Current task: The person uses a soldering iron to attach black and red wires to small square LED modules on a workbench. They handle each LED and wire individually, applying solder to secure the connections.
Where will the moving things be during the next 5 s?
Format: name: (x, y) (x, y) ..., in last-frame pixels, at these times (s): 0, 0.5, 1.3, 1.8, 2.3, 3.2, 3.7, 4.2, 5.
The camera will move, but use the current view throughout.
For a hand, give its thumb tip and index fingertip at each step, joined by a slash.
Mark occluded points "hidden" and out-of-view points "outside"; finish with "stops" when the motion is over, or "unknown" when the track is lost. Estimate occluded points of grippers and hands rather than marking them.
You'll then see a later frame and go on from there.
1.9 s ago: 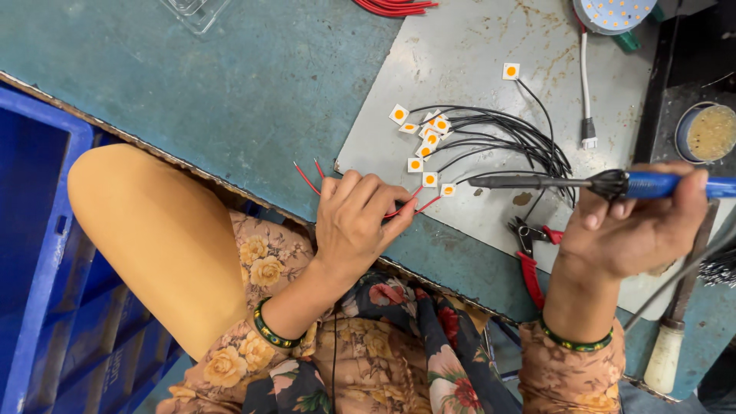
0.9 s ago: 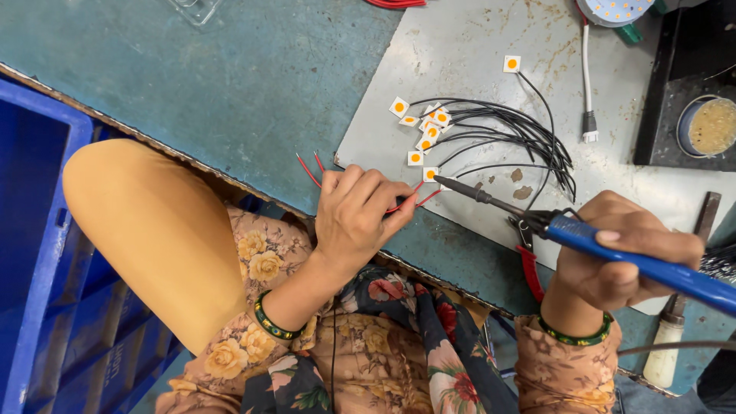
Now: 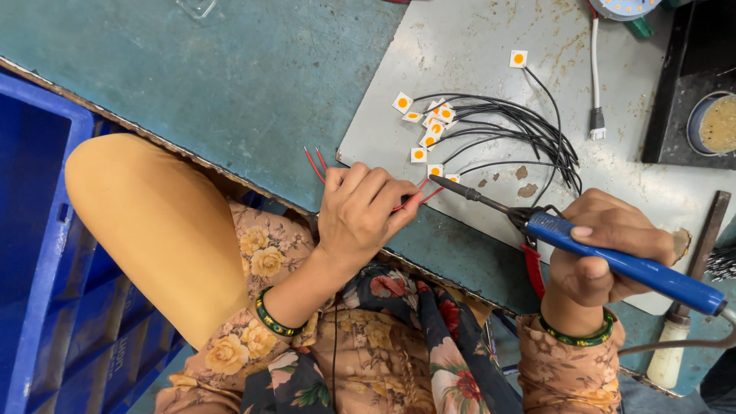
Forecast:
blue soldering iron: (563, 233) (559, 232) (558, 233) (552, 235) (557, 253) (627, 247) (648, 246) (635, 241) (634, 236)
short red wire: (413, 194) (412, 195) (412, 193) (412, 192) (413, 191) (420, 227) stops
short red wire: hidden hidden hidden hidden hidden hidden hidden (352, 158) (364, 183)
left hand: (418, 192)/(409, 190) (417, 192)/(408, 192) (418, 192)/(409, 191) (415, 191)/(408, 189) (414, 189)/(408, 188) (411, 180)/(405, 170) (403, 3)/outside (391, 167)/(391, 156) (426, 182)/(417, 158)
right hand: (597, 261)/(608, 234) (589, 259)/(603, 233) (592, 265)/(608, 237) (578, 268)/(596, 239) (579, 293)/(593, 251) (678, 286)/(688, 265) (699, 291)/(702, 258) (693, 280)/(721, 253) (687, 273)/(713, 245)

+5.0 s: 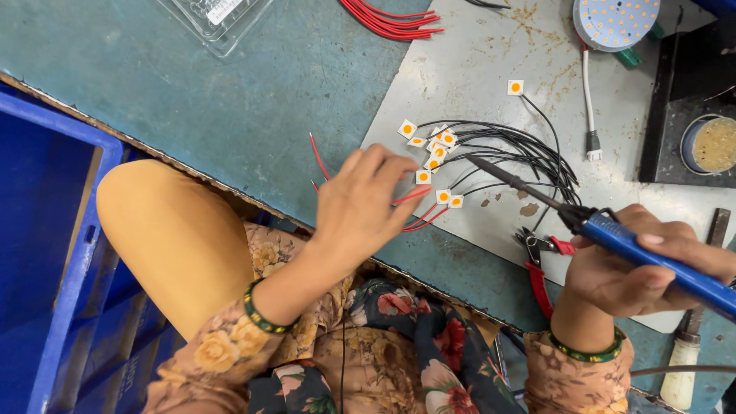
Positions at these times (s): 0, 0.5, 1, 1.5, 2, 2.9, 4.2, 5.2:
blue soldering iron: (613, 237) (619, 233) (616, 233) (649, 225) outside outside outside outside
short red wire: (362, 195) (367, 172) (364, 170) (374, 177) (357, 192) (379, 193) stops
square LED module with black wire: (434, 163) (446, 174) stops
left hand: (419, 193)/(410, 171) (434, 198)/(439, 177) (414, 181)/(408, 170) (423, 192)/(422, 182) (420, 198)/(420, 189) (571, 11)/outside (417, 155)/(426, 130) (404, 229)/(402, 220)
right hand: (663, 267)/(686, 242) (667, 261)/(671, 239) (666, 266)/(707, 244) (706, 253)/(705, 226) outside outside outside outside/(735, 236)

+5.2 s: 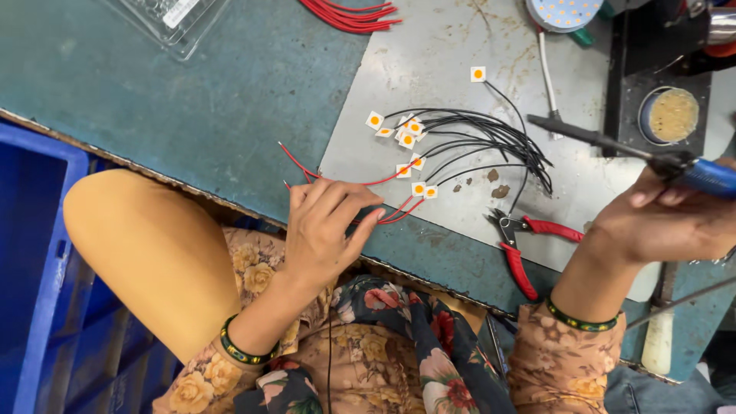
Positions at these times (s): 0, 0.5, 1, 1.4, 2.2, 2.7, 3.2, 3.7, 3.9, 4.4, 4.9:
blue soldering iron: (704, 177) (635, 192) (617, 188) (616, 186) (546, 198) (534, 201) (522, 203) (523, 202) (529, 202) (522, 201) (512, 206)
short red wire: (351, 183) (351, 183) (345, 182) (336, 193) (326, 201) stops
left hand: (377, 212)/(374, 202) (392, 215)/(385, 198) (396, 188)/(393, 164) (371, 178)/(373, 162) (383, 193)/(378, 187) (383, 193)/(377, 185) (382, 190)/(377, 184) stops
right hand: outside/(692, 193) (711, 210)/(678, 194) (688, 205)/(647, 183) (687, 207)/(655, 181) (597, 209)/(608, 195) (583, 212)/(596, 196) (565, 217)/(574, 197) (567, 215)/(577, 196) (574, 211)/(581, 194) (566, 219)/(581, 196) (551, 225)/(568, 202)

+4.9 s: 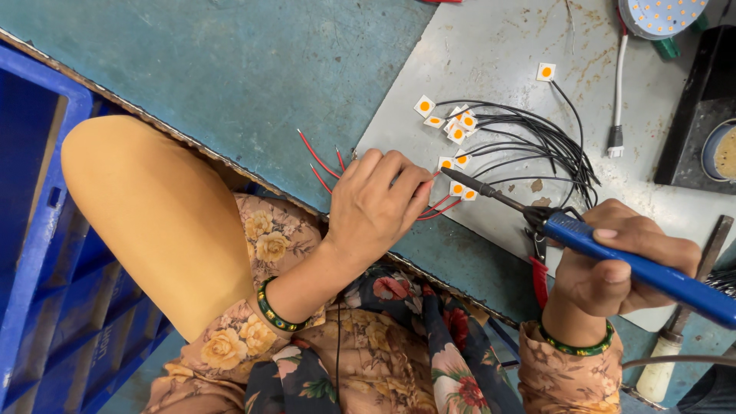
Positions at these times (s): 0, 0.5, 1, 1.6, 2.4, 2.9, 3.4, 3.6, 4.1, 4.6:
blue soldering iron: (573, 233) (565, 235) (606, 250) (565, 251) (709, 237) (734, 233) outside outside outside outside
short red wire: (359, 183) (357, 183) (358, 184) (359, 183) (385, 210) (395, 211) (407, 223) (411, 228) stops
square LED module with black wire: (446, 164) (446, 164) (446, 164) (446, 164) (456, 179) (469, 188) (467, 205) (466, 211) stops
square LED module with black wire: (462, 159) (462, 159) (462, 159) (462, 159) (465, 158) hidden hidden hidden (453, 181) (453, 181)
square LED module with black wire: (546, 72) (546, 72) (546, 72) (546, 72) (546, 72) (546, 72) (546, 72) (546, 72) (548, 84) (463, 147)
left hand: (428, 185)/(422, 179) (427, 184)/(420, 180) (426, 182)/(420, 180) (428, 183)/(420, 181) (478, 215)/(475, 164) (489, 225)/(505, 201) (496, 192)/(496, 184) (487, 187)/(489, 176) (577, 100)/(582, 98) (519, 175)/(519, 161)
right hand: (620, 267)/(636, 241) (605, 267)/(630, 244) (658, 283)/(665, 272) (604, 286)/(624, 260) outside outside outside outside outside outside

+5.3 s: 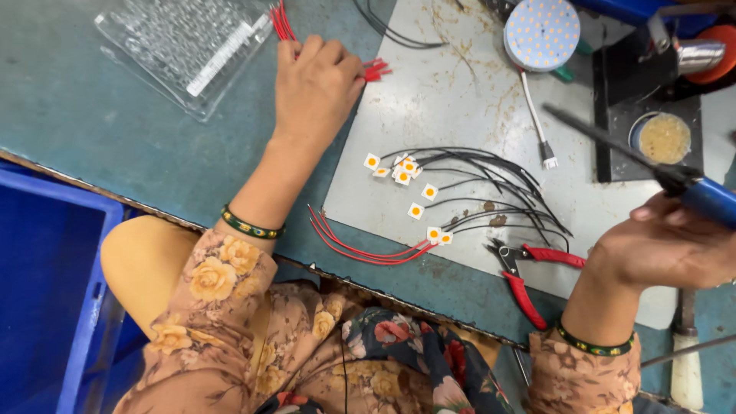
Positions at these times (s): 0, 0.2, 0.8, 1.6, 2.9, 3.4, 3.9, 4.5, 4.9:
blue soldering iron: (710, 199) (645, 210) (529, 237) (494, 238) (492, 245) (477, 247) (474, 249) (463, 240) (520, 243)
short red wire: hidden (327, 69) (329, 178) (325, 174) (322, 179) (317, 180) (314, 182) (314, 189) (315, 190)
left hand: (361, 82)/(357, 72) (354, 76)/(352, 72) (384, 217)/(381, 209) stops
right hand: outside/(684, 219) (709, 233)/(683, 211) (570, 253)/(583, 241) (515, 262)/(533, 234) (507, 263)/(527, 239) (488, 277)/(500, 250) (481, 277)/(496, 249) (465, 259)/(481, 240) (546, 267)/(558, 250)

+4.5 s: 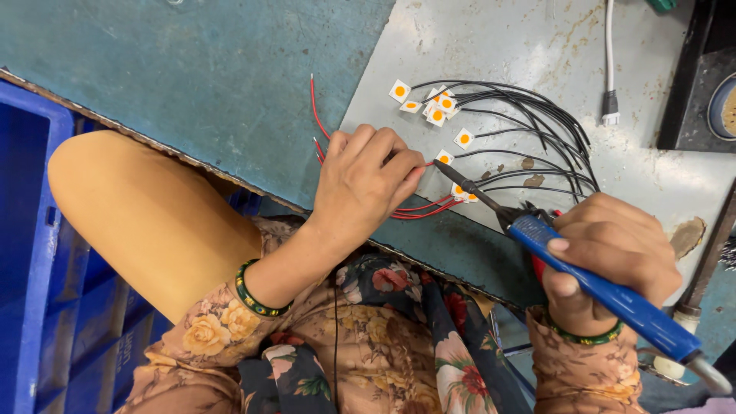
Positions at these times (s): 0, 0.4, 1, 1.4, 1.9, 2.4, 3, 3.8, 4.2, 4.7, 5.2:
blue soldering iron: (542, 241) (606, 246) outside outside outside outside (610, 244) (579, 238) (570, 239) (566, 237) (565, 234)
short red wire: (351, 158) (351, 157) (358, 169) (422, 197) stops
square LED module with black wire: (444, 159) (444, 159) (448, 173) (447, 181) (446, 189) stops
square LED module with black wire: (463, 138) (463, 138) (463, 138) (464, 147) (455, 151) stops
left hand: (419, 170)/(416, 164) (419, 171)/(415, 164) (428, 189)/(423, 180) (464, 173)/(465, 150) (420, 72)/(427, 49) (397, 7)/(396, 1) (417, 169)/(427, 155) (431, 160)/(422, 157) stops
right hand: (549, 275)/(561, 240) (646, 291)/(655, 262) outside/(714, 230) outside outside outside (631, 270)/(662, 256) (589, 271)/(628, 245) (576, 265)/(617, 243) (569, 257)/(610, 237) (572, 246)/(608, 233)

